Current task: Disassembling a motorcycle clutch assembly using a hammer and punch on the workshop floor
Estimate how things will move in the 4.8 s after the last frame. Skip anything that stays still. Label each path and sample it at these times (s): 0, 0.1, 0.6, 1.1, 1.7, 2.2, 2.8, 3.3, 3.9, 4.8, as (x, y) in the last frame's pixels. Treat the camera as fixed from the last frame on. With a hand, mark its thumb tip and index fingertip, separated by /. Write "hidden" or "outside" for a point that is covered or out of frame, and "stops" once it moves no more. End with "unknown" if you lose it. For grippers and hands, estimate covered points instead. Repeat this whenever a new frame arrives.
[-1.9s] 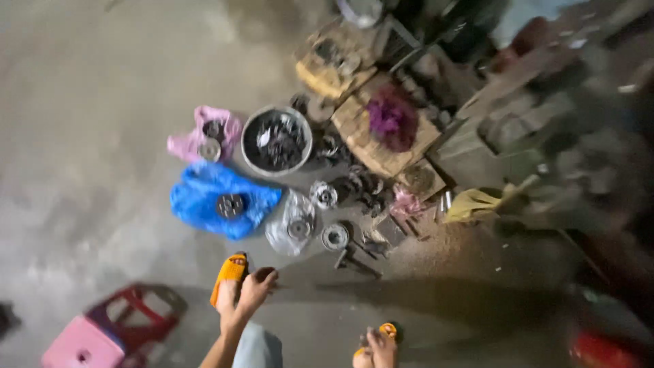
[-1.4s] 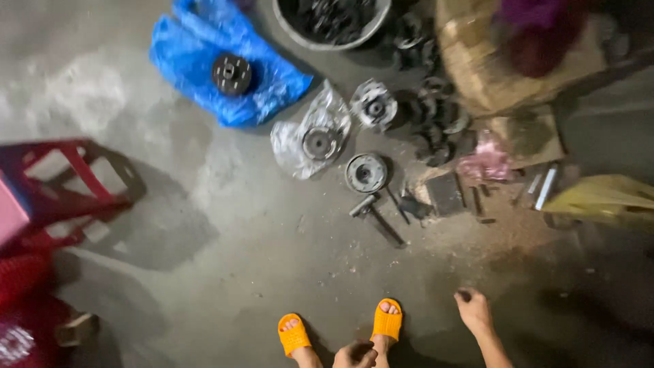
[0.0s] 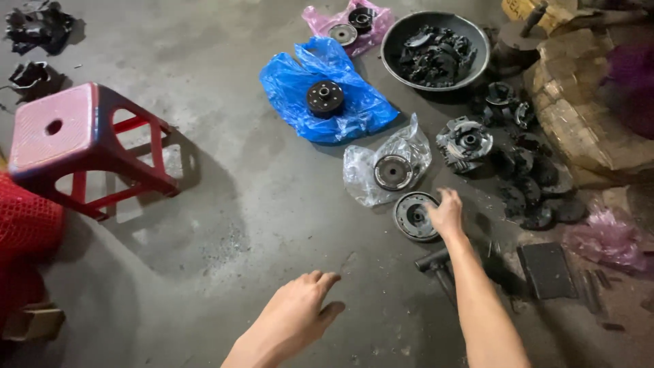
round grey clutch shoe assembly: (416, 216) (416, 216) (421, 197) (416, 203) (423, 200) (418, 207) (354, 200) (319, 222) (326, 232) (333, 234)
left hand: (337, 306)/(335, 277) (333, 297)/(332, 267) (348, 298)/(342, 269) (342, 298)/(336, 273) (346, 287)/(336, 273) (347, 294)/(339, 279) (314, 248)/(314, 236) (319, 226)/(312, 218) (309, 237)/(309, 221) (314, 246)/(316, 217)
right hand: (422, 205)/(436, 191) (424, 198)/(428, 189) (398, 214)/(411, 210) (398, 198)/(406, 201) (401, 210)/(411, 211) (397, 212)/(411, 215) (363, 220)/(368, 205) (334, 258)/(323, 231) (359, 221)/(355, 209) (362, 248)/(354, 218)

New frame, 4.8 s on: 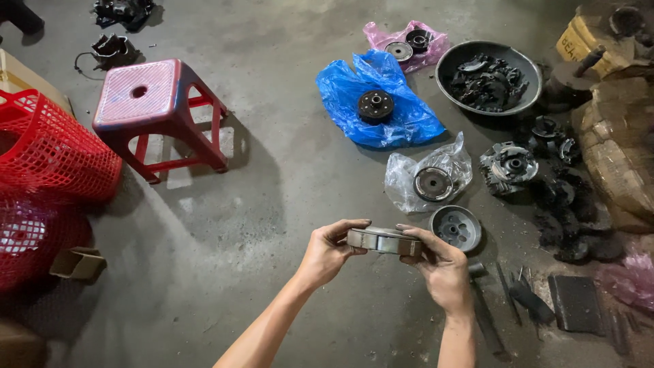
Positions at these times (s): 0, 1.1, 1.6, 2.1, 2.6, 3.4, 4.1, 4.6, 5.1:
round grey clutch shoe assembly: (384, 241) (377, 234) (382, 230) (369, 253) (391, 251) (391, 251) (390, 236) (387, 216) (388, 213)
black-handled screwdriver: (530, 301) (530, 301) (530, 301) (530, 301) (530, 301) (526, 264) (448, 197) (413, 208) (411, 205)
left hand: (362, 250)/(369, 222) (356, 245)/(360, 225) (369, 233)/(361, 239) (371, 277)/(368, 254) (362, 279)/(361, 261) (358, 271)/(355, 260) (381, 272)/(391, 222) (395, 246)/(377, 206) (396, 244)/(381, 203)
right hand: (409, 259)/(407, 229) (396, 252)/(400, 222) (427, 224)/(416, 216) (378, 246)/(379, 240) (407, 227)/(415, 215) (511, 274)/(524, 266) (442, 211)/(438, 200) (403, 218)/(400, 213) (405, 214)/(402, 208)

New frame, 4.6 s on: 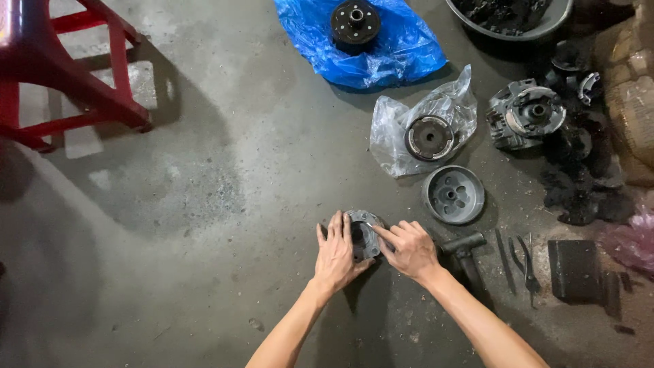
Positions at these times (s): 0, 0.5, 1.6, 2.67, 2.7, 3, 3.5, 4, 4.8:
round grey clutch shoe assembly: (361, 236) (361, 230) (353, 227) (353, 228) (353, 229) (352, 227) (353, 228) (346, 231) (348, 225)
black-handled screwdriver: (396, 239) (393, 231) (385, 222) (413, 243) (413, 244) (402, 230) (386, 222) (380, 213) (405, 232)
left hand: (371, 265)/(345, 217) (372, 260)/(350, 212) (355, 214)/(352, 202) (343, 222)/(348, 192) (350, 239)/(356, 199) (365, 253)/(346, 204) (361, 255)/(344, 208) (344, 212)/(340, 206) (341, 216)/(341, 206)
right hand: (380, 235)/(375, 228) (381, 227)/(377, 219) (370, 221)/(366, 217) (403, 241)/(403, 243) (402, 242)/(403, 242) (393, 231)/(390, 221) (366, 222)/(363, 214) (366, 221)/(358, 214) (395, 233)/(397, 228)

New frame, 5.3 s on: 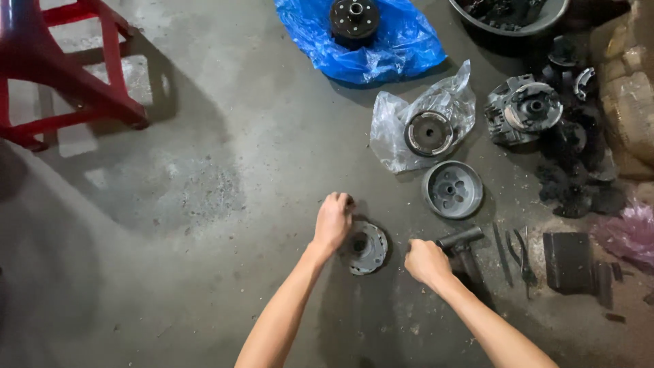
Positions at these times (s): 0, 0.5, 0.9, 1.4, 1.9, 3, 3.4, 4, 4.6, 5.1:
round grey clutch shoe assembly: (362, 247) (363, 238) (368, 239) (370, 239) (369, 229) (366, 260) (366, 260) (366, 260) (382, 262) (366, 261)
black-handled screwdriver: (419, 255) (432, 242) (431, 226) (411, 224) (386, 207) (482, 305) (624, 350) stops
small metal circlip: (348, 203) (360, 196) stops
small metal circlip: hidden hidden hidden hidden hidden (387, 228) (461, 226) stops
left hand: (348, 214)/(350, 206) (370, 269)/(364, 215) (375, 269)/(359, 217) (369, 231)/(362, 212) (369, 209)/(363, 208) (345, 217)/(345, 211) (346, 254)/(343, 246) (359, 281)/(342, 266) (368, 260)/(381, 249) (380, 299)/(366, 232)
right hand: (414, 256)/(411, 252) (411, 244)/(410, 243) (393, 233)/(387, 225) (383, 231)/(381, 227) (383, 223)/(380, 218) (419, 289)/(423, 267) (449, 277)/(447, 269) (436, 266)/(439, 255) (421, 265)/(410, 240) (383, 265)/(382, 243)

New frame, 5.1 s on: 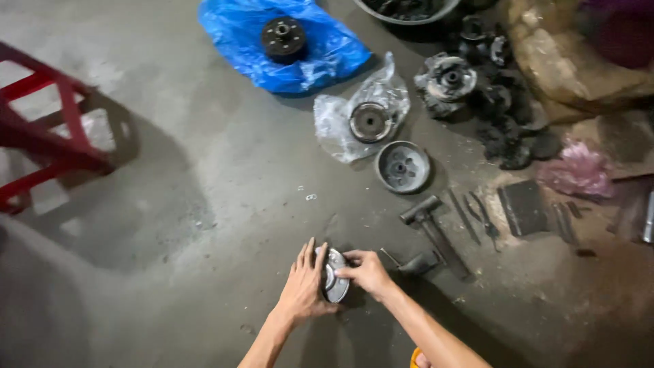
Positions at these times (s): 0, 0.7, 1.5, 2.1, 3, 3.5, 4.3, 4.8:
round grey clutch shoe assembly: (331, 274) (313, 250) (323, 255) (325, 252) (315, 253) (323, 257) (324, 261) (322, 264)
metal hammer: (434, 233) (430, 247) (360, 247) (364, 244) (382, 252) (395, 276) (357, 234) (315, 232)
left hand: (337, 307)/(323, 243) (325, 281)/(306, 221) (328, 285)/(316, 225) (332, 280)/(318, 221) (325, 279)/(302, 222) (313, 239)/(322, 246) (334, 289)/(308, 240) (336, 282)/(305, 231)
right hand: (342, 275)/(344, 256) (424, 266)/(430, 264) (361, 263)/(359, 248) (366, 258)/(363, 246) (385, 267)/(383, 252) (392, 299)/(395, 272) (345, 243)/(349, 232) (310, 239)/(310, 236)

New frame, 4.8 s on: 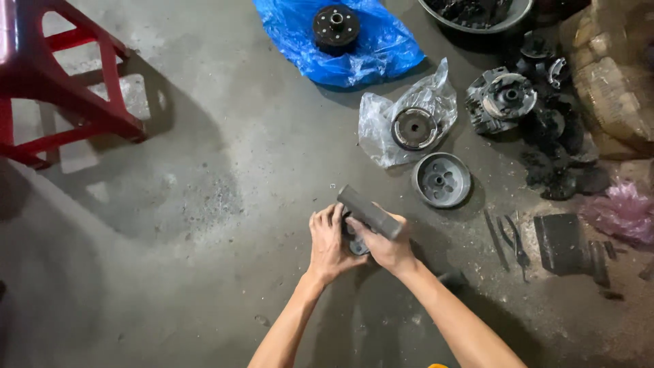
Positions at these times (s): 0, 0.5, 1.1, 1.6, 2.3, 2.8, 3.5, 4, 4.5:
round grey clutch shoe assembly: (354, 233) (358, 227) (363, 222) (352, 212) (364, 219) (362, 214) (363, 225) (348, 220) (360, 234)
metal hammer: (370, 218) (381, 204) (407, 211) (427, 200) (402, 203) (377, 194) (401, 222) (422, 204) (400, 218)
left hand: (368, 255)/(340, 199) (367, 259)/(343, 201) (372, 254)/(349, 196) (372, 238)/(332, 204) (370, 248)/(345, 198) (375, 246)/(344, 194) (373, 256)/(344, 202) (361, 253)/(328, 214) (362, 264)/(343, 211)
right hand: (354, 218)/(354, 214) (359, 216)/(357, 206) (387, 223)/(368, 205) (407, 208)/(406, 192) (379, 204)/(383, 197) (354, 199)/(358, 204) (368, 221)/(365, 208) (393, 202)/(395, 201) (380, 224)/(379, 212)

